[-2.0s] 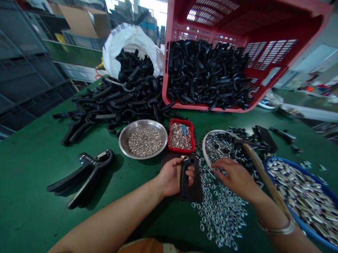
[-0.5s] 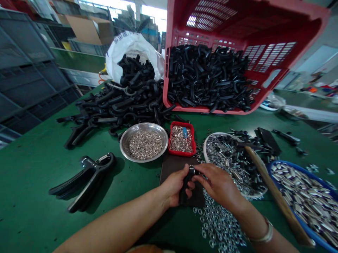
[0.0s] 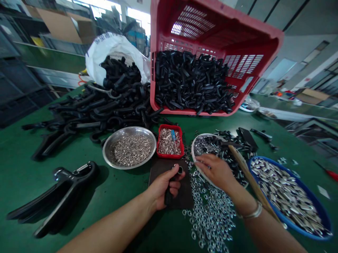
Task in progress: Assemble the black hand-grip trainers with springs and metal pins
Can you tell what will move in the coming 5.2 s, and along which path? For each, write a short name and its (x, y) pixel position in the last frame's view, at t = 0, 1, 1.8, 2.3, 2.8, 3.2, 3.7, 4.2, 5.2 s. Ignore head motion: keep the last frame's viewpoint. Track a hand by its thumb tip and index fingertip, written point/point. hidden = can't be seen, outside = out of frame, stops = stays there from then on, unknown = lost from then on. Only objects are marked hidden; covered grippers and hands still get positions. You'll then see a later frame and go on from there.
black grip handle with adjuster slot: (172, 186) (170, 177) (175, 171) (175, 170) (177, 173) (172, 178) (172, 180) (172, 189) (170, 171)
steel coil spring: hidden (173, 161) (173, 158) (173, 159) (176, 163) (178, 166) (181, 170) (182, 172) (183, 174)
left hand: (178, 166)/(181, 173) (163, 166)/(175, 176) (181, 169)/(176, 169) (179, 165)/(174, 169) (189, 186)/(178, 171) (176, 194)/(169, 170) (180, 199)/(172, 180) (171, 195)/(176, 200) (177, 177)/(170, 160)
right hand: (199, 163)/(196, 158) (180, 191)/(171, 181) (187, 169)/(187, 191) (182, 170)/(181, 171) (187, 171)/(185, 200) (177, 168)/(170, 164) (181, 170)/(179, 162) (183, 174)/(181, 167) (205, 172)/(203, 168)

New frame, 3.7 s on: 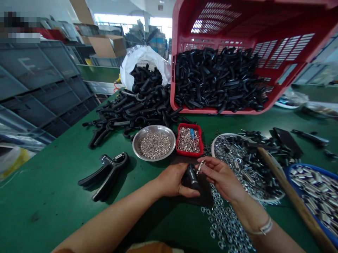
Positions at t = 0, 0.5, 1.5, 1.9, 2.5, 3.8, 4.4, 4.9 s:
black grip handle with adjuster slot: (191, 176) (191, 183) (189, 168) (187, 169) (187, 169) (187, 169) (190, 171) (192, 169)
wooden-handled hammer: (285, 186) (285, 186) (285, 186) (283, 186) (289, 183) (268, 188) (233, 196) (247, 197)
left hand: (199, 193)/(191, 176) (192, 185)/(196, 193) (197, 174)/(190, 157) (191, 143)/(190, 143) (194, 146)/(192, 145) (201, 165)/(198, 166) (197, 187)/(190, 165) (197, 185)/(190, 165)
right hand: (201, 166)/(199, 159) (202, 170)/(200, 164) (226, 172)/(225, 168) (275, 188)/(277, 182) (281, 195)/(285, 180) (265, 213)/(268, 189) (250, 233)/(245, 205) (254, 225)/(253, 196)

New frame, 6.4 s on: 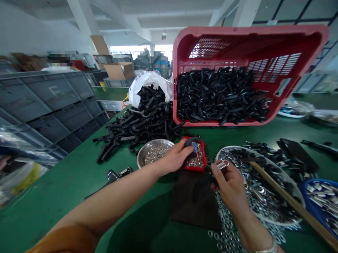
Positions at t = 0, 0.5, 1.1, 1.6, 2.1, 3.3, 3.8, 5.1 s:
black grip handle with adjuster slot: (206, 183) (204, 196) (199, 205) (199, 196) (197, 201) (187, 196) stops
plain black curved grip handle: (190, 143) (195, 169) (197, 181) (197, 177) hidden (188, 180) (188, 180) hidden
steel coil spring: (222, 165) (214, 180) (205, 190) (204, 182) (204, 188) stops
left hand: (192, 142)/(193, 145) (196, 170)/(198, 173) (198, 179)/(196, 189) (213, 212)/(194, 170) (205, 214)/(202, 170) (191, 156)/(191, 150) (192, 156)/(191, 156) (193, 183)/(196, 182)
right hand: (212, 168)/(212, 167) (205, 181)/(206, 181) (197, 190)/(192, 190) (197, 178)/(191, 175) (199, 158)/(198, 160) (197, 154)/(197, 156) (206, 170)/(203, 170) (210, 193)/(204, 183)

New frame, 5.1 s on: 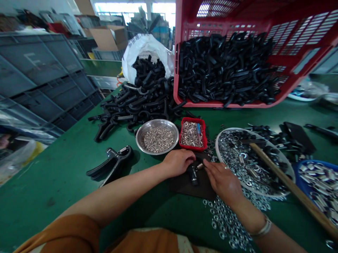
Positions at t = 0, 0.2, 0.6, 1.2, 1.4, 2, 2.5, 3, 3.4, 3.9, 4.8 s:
black grip handle with adjuster slot: (192, 176) (192, 176) (192, 176) (193, 179) (190, 179) (188, 182) (184, 182) (183, 185) (186, 184) (182, 172) (152, 178)
plain black curved grip handle: hidden hidden hidden (196, 161) (196, 160) (194, 162) (194, 162) (194, 162) (195, 162) (187, 183) (179, 182)
steel coil spring: (200, 166) (200, 166) (200, 166) (201, 167) (201, 167) (200, 167) (199, 168) (199, 167) (200, 167) (199, 167) (190, 168)
wooden-handled hammer: (283, 176) (283, 176) (283, 176) (283, 176) (283, 175) (260, 194) (227, 189) (279, 181) (270, 185) stops
left hand: (192, 161)/(195, 160) (193, 162)/(194, 161) (195, 161)/(193, 161) (198, 190)/(194, 164) (196, 191)/(194, 164) (197, 189)/(194, 156) (197, 190)/(193, 155) (197, 189)/(192, 162) (196, 183)/(192, 163) (188, 152)/(183, 155) (174, 179)/(175, 165)
right hand: (208, 170)/(204, 161) (209, 169)/(204, 161) (210, 169)/(204, 161) (214, 172)/(209, 160) (262, 176)/(267, 167) (274, 228)/(271, 201) (254, 226)/(247, 203) (293, 202)/(294, 189) (220, 179)/(214, 166) (202, 167)/(201, 166) (195, 133)/(196, 130)

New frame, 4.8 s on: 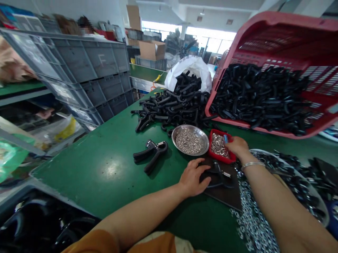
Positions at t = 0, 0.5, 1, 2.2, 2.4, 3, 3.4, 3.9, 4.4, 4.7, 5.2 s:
black grip handle with adjuster slot: (213, 169) (213, 171) (222, 174) (223, 173) (223, 172) (221, 169) (221, 171) (222, 172) (223, 171) (222, 169) (226, 170)
blue-handled pick tool: (226, 141) (245, 174) (250, 177) (251, 179) (250, 177) (242, 170) (250, 176) (244, 172) (250, 176) (241, 171) (243, 141)
left hand: (211, 181)/(211, 168) (212, 186)/(213, 173) (213, 187)/(214, 175) (212, 186)/(214, 172) (212, 183)/(214, 172) (207, 178)/(214, 172) (208, 179)/(214, 172) (209, 179)/(215, 172) (208, 179)/(215, 172) (208, 178)/(215, 172) (199, 150)/(198, 147)
right hand: (225, 146)/(226, 144) (231, 169)/(232, 169) (236, 172)/(239, 174) (237, 173)/(239, 175) (234, 172)/(237, 175) (231, 169)/(233, 171) (234, 171)/(236, 174) (232, 168)/(233, 171) (235, 171)/(236, 173) (231, 170)/(233, 173) (233, 146)/(236, 150)

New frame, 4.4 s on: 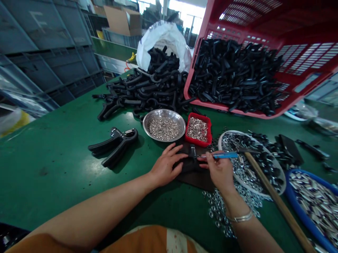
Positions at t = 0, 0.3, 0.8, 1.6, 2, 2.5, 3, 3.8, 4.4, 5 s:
blue-handled pick tool: (221, 156) (213, 152) (217, 121) (199, 125) stops
left hand: (180, 164)/(188, 156) (180, 163)/(188, 156) (172, 134)/(172, 131) (171, 132)/(167, 131) (171, 129)/(169, 129) (172, 132)/(172, 132) (183, 131)/(182, 131) (198, 150)/(196, 153) (191, 147)/(191, 148) (184, 153)/(183, 152)
right hand: (207, 153)/(209, 154) (203, 152)/(206, 154) (209, 127)/(212, 131) (173, 129)/(173, 128) (194, 138)/(193, 138) (212, 159)/(210, 159) (212, 161)/(209, 161) (209, 159)/(205, 154) (201, 159)/(198, 159) (198, 161)/(195, 160)

